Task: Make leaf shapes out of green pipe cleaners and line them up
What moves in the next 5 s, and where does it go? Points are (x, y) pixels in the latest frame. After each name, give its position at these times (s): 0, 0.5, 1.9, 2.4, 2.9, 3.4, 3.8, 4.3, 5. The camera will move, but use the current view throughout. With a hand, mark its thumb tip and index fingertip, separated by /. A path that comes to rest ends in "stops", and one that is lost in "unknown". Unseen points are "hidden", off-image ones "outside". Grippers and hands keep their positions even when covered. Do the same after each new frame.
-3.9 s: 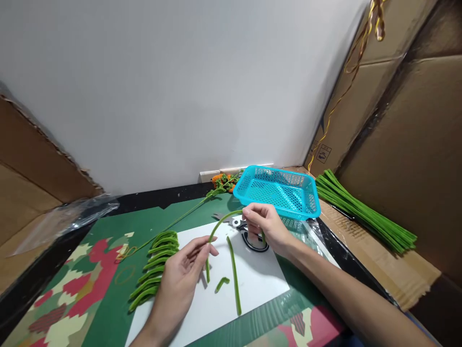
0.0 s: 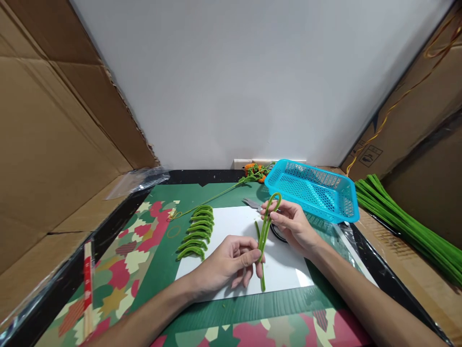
long green pipe cleaner: (266, 227) (266, 229) (265, 233) (268, 245) (269, 240) (269, 239) (268, 236) (269, 234) (274, 238)
left hand: (266, 251)/(259, 265) (266, 252)/(264, 268) (271, 264)/(263, 284) (274, 285)/(270, 308) (269, 281)/(262, 303) (270, 276)/(260, 296) (268, 267)/(262, 292) (272, 264)/(265, 286) (274, 268)/(264, 291)
right hand: (270, 215)/(270, 210) (268, 217)/(268, 210) (269, 219)/(264, 219) (274, 210)/(267, 211) (277, 207)/(274, 206) (278, 205)/(275, 203) (280, 198)/(255, 210) (283, 195)/(262, 219) (288, 195)/(273, 219)

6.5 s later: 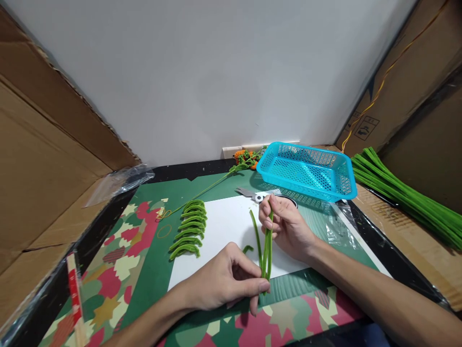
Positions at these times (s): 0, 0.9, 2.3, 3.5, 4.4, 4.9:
long green pipe cleaner: (269, 243) (267, 245) (247, 228) (274, 257) (254, 221) (258, 221)
left hand: (274, 285)/(262, 321) (272, 286)/(261, 321) (248, 225)/(249, 216) (243, 219)/(247, 219) (254, 244)/(256, 254) unknown
right hand: (269, 195)/(268, 215) (269, 197)/(264, 213) (247, 217)/(240, 219) (245, 232)/(259, 245) (257, 210)/(251, 202) unknown

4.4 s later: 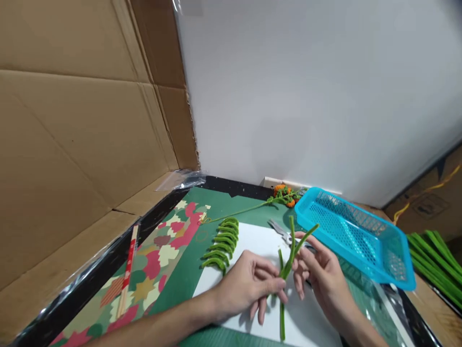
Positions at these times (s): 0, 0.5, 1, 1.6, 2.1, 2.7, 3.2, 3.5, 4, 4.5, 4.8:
long green pipe cleaner: (292, 256) (296, 258) (300, 259) (303, 251) (301, 247) (316, 281) (306, 260) (297, 251) (298, 251) (302, 267) (301, 271)

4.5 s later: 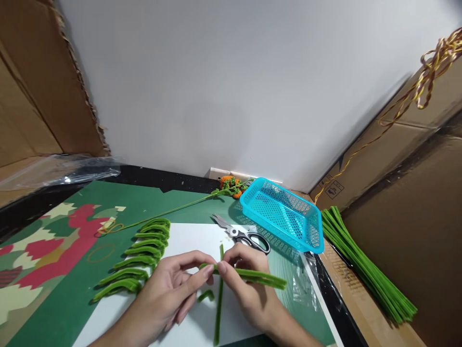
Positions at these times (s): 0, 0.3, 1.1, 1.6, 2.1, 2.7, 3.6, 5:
long green pipe cleaner: (240, 274) (239, 278) (234, 301) (230, 273) (224, 276) (221, 273) (220, 272) (209, 267)
left hand: (215, 263)/(217, 272) (201, 250)/(218, 257) (213, 268)/(227, 270) (206, 258)/(222, 268) (215, 259)/(209, 282) (216, 262)/(209, 283) (220, 266)/(212, 278) (213, 265)/(205, 270)
right hand: (217, 264)/(221, 274) (217, 271)/(219, 285) (208, 289)/(210, 301) (223, 278)/(220, 277) (221, 280)/(214, 280) (224, 280)/(216, 281) (228, 275)/(223, 277) (219, 280)/(205, 280)

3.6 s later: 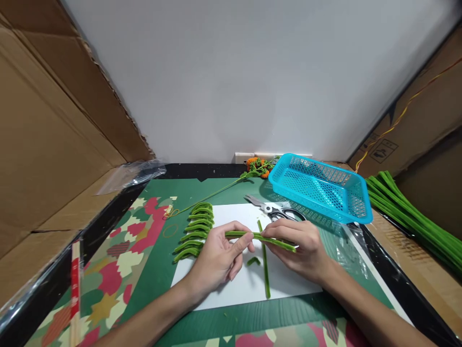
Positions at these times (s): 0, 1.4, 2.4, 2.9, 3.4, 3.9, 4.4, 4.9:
long green pipe cleaner: (258, 238) (248, 235) (255, 251) (255, 240) (254, 240) (254, 244) (256, 250) (255, 239)
left hand: (258, 233)/(253, 244) (252, 233)/(246, 237) (262, 246)/(257, 253) (258, 237)/(253, 244) (256, 237)/(253, 242) (257, 241)/(253, 247) (242, 261)/(258, 259) (258, 236)/(252, 242)
right hand: (266, 240)/(262, 242) (259, 244)/(247, 245) (263, 256)/(260, 263) (264, 243)/(258, 245) (265, 242)/(256, 242) (270, 246)/(257, 243) (253, 252)/(263, 262) (269, 243)/(258, 244)

